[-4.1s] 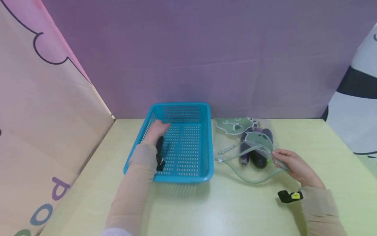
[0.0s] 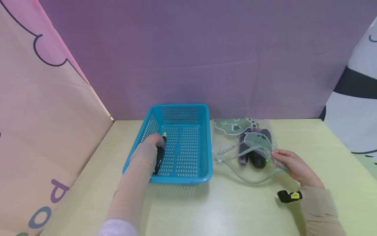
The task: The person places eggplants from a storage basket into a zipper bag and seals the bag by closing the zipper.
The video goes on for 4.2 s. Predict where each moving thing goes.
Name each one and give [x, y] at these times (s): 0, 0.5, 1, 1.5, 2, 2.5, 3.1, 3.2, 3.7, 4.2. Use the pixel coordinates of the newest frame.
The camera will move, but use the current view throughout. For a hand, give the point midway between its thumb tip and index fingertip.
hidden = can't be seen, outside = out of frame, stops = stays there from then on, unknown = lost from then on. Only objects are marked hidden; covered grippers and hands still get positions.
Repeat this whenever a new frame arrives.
long dark purple eggplant with green stem: hidden hidden [165, 145] [168, 140] [172, 134] [176, 132] [186, 126] [188, 126] [196, 124] hidden

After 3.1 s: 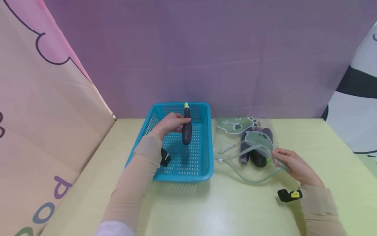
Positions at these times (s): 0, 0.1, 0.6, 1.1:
long dark purple eggplant with green stem: [187, 125] [189, 125] [197, 123] hidden
left hand: [190, 120] [192, 120] [200, 117] unknown

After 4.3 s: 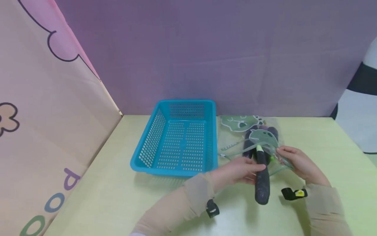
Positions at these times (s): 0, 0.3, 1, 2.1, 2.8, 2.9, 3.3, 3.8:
long dark purple eggplant with green stem: [262, 176] [261, 177] [259, 164] [251, 158] [245, 148] [244, 147] [244, 144] [243, 142]
left hand: [265, 169] [265, 171] [256, 155] [246, 148] unknown

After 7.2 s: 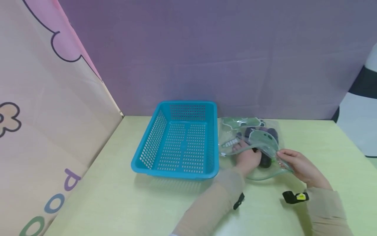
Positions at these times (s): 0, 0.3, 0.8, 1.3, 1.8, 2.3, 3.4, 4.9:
right hand: [277, 156] [278, 156] [279, 156] [280, 157] [281, 170] [281, 176] [244, 161] [232, 150]

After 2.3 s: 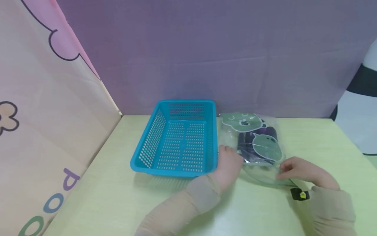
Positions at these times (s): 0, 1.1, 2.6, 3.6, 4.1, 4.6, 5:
left hand: [235, 162] [232, 153] [224, 147] [221, 151] stops
right hand: [280, 174] [243, 160] [231, 149] [229, 153] [233, 154] [237, 155] [241, 156]

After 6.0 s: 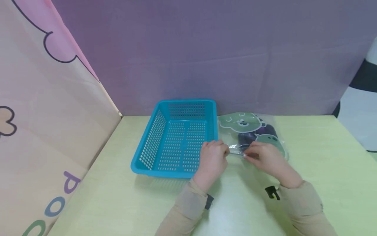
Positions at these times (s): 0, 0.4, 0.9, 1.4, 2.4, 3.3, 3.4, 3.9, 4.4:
right hand: [244, 156] [246, 156] [249, 158] [254, 159] [261, 160] [268, 161] [268, 161] [271, 161] [275, 160]

